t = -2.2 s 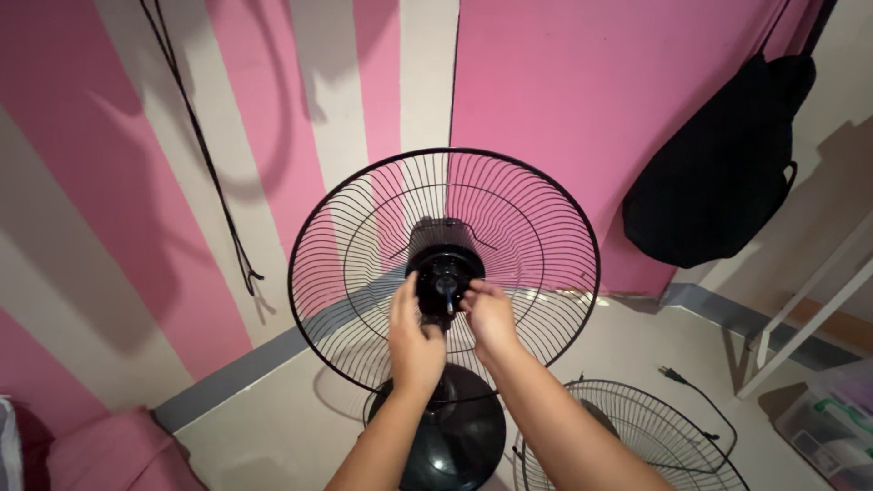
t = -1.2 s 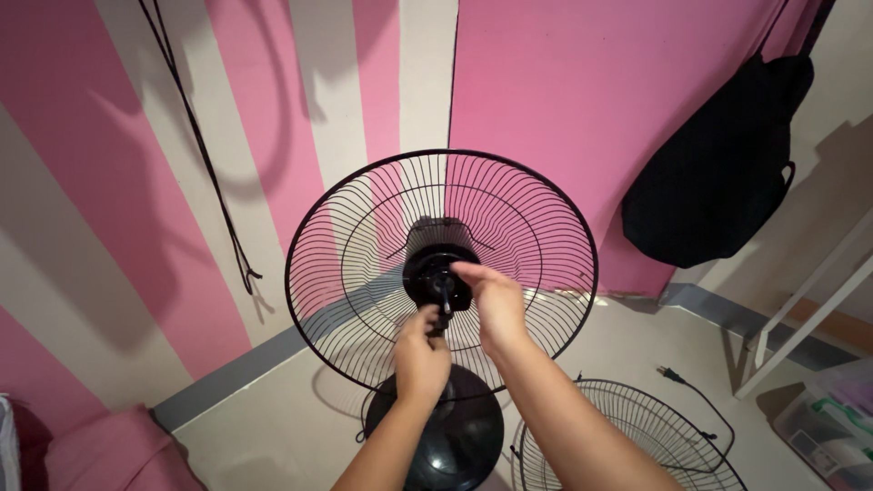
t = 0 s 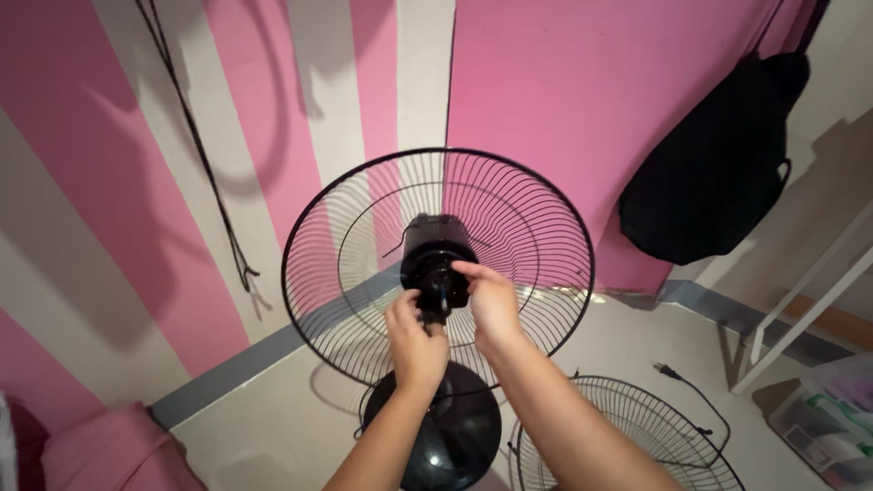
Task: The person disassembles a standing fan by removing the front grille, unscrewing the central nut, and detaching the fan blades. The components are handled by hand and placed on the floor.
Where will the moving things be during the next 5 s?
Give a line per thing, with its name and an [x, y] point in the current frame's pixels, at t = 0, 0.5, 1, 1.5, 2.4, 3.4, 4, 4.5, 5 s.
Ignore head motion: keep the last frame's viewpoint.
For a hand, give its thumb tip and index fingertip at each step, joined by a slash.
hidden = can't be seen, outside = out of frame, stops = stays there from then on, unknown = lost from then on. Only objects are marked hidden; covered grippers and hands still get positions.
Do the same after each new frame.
left hand: [430, 325]/[415, 286] [443, 326]/[430, 294] [446, 322]/[432, 287] [444, 316]/[427, 271] [455, 318]/[454, 301] [420, 325]/[418, 294] [421, 319]/[416, 264] [427, 319]/[425, 261] [432, 319]/[430, 268]
right hand: [471, 290]/[457, 267] [467, 289]/[451, 262] [462, 294]/[443, 267] [465, 298]/[458, 271] [468, 294]/[447, 272] [479, 285]/[477, 266] [476, 294]/[470, 284] [471, 292]/[463, 286] [465, 286]/[456, 291]

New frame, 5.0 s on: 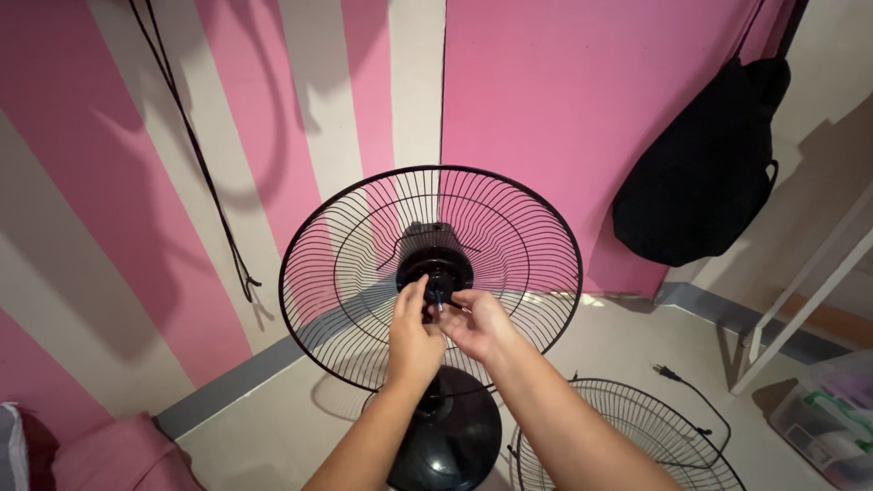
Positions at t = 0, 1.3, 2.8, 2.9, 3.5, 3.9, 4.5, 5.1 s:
black plastic grille lock nut: [436, 291] [437, 291] [452, 314] [455, 315] [532, 331] [610, 408] [618, 474] [607, 472]
left hand: [427, 327]/[424, 277] [428, 309]/[425, 274] [420, 296]/[417, 276] [427, 302]/[418, 283] [489, 327]/[470, 298] [592, 408]/[592, 400] [603, 482]/[597, 467] [591, 440]/[597, 443]
right hand: [458, 294]/[451, 298] [452, 277]/[447, 288] [469, 298]/[463, 315] [473, 298]/[467, 313] [552, 313]/[545, 317] [607, 407]/[589, 392] [630, 474]/[616, 458] [595, 426]/[580, 411]

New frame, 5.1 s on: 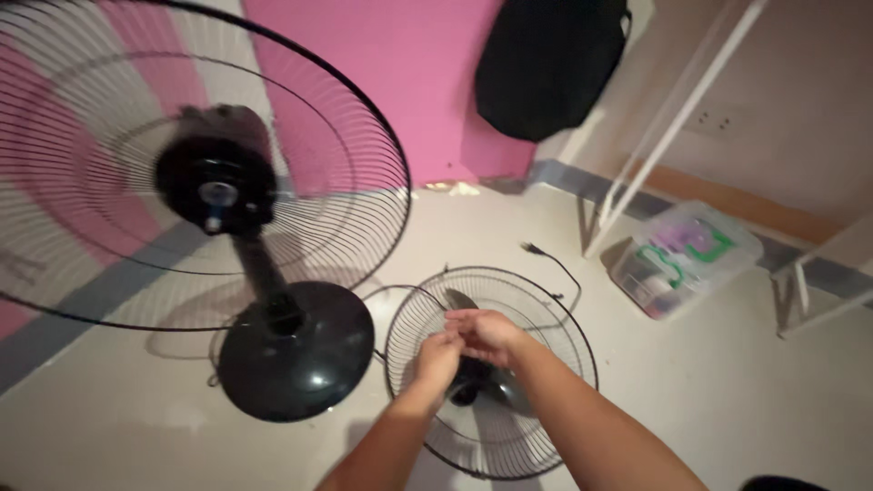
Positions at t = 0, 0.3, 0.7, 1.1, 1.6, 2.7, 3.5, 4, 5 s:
black wire rear fan grille: [210, 183] [210, 183] [210, 183] [213, 197] [205, 196] [349, 302] [526, 348] [506, 364] [503, 375]
left hand: [458, 341]/[464, 342] [361, 300]/[365, 283] [150, 276]/[123, 249] [17, 259]/outside [25, 255]/outside [76, 335]/outside [415, 348]/[374, 328] [424, 353]/[385, 330] [455, 355]/[452, 353]
right hand: [460, 328]/[446, 316] [389, 300]/[372, 286] [339, 230]/[333, 216] [389, 194]/[419, 163] [410, 184]/[405, 168] [590, 189]/[586, 182] [646, 283]/[643, 281] [605, 339]/[612, 320] [493, 314]/[482, 313]

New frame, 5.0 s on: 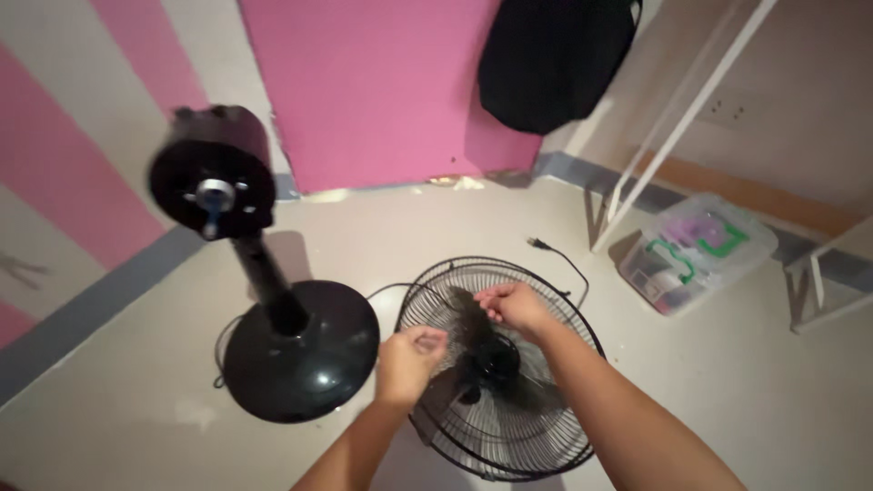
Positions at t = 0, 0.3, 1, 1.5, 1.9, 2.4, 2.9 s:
left hand: [444, 340]/[441, 338] [395, 337]/[388, 356] outside/[47, 241] [374, 203]/[391, 183] [414, 258]/[447, 254] [420, 331]/[396, 303] [406, 330]/[402, 335]
right hand: [488, 300]/[478, 299] [427, 286]/[439, 299] [218, 318]/[207, 268] [415, 188]/[354, 161] [448, 313]/[436, 285] [559, 358]/[576, 336] [593, 376]/[612, 378]

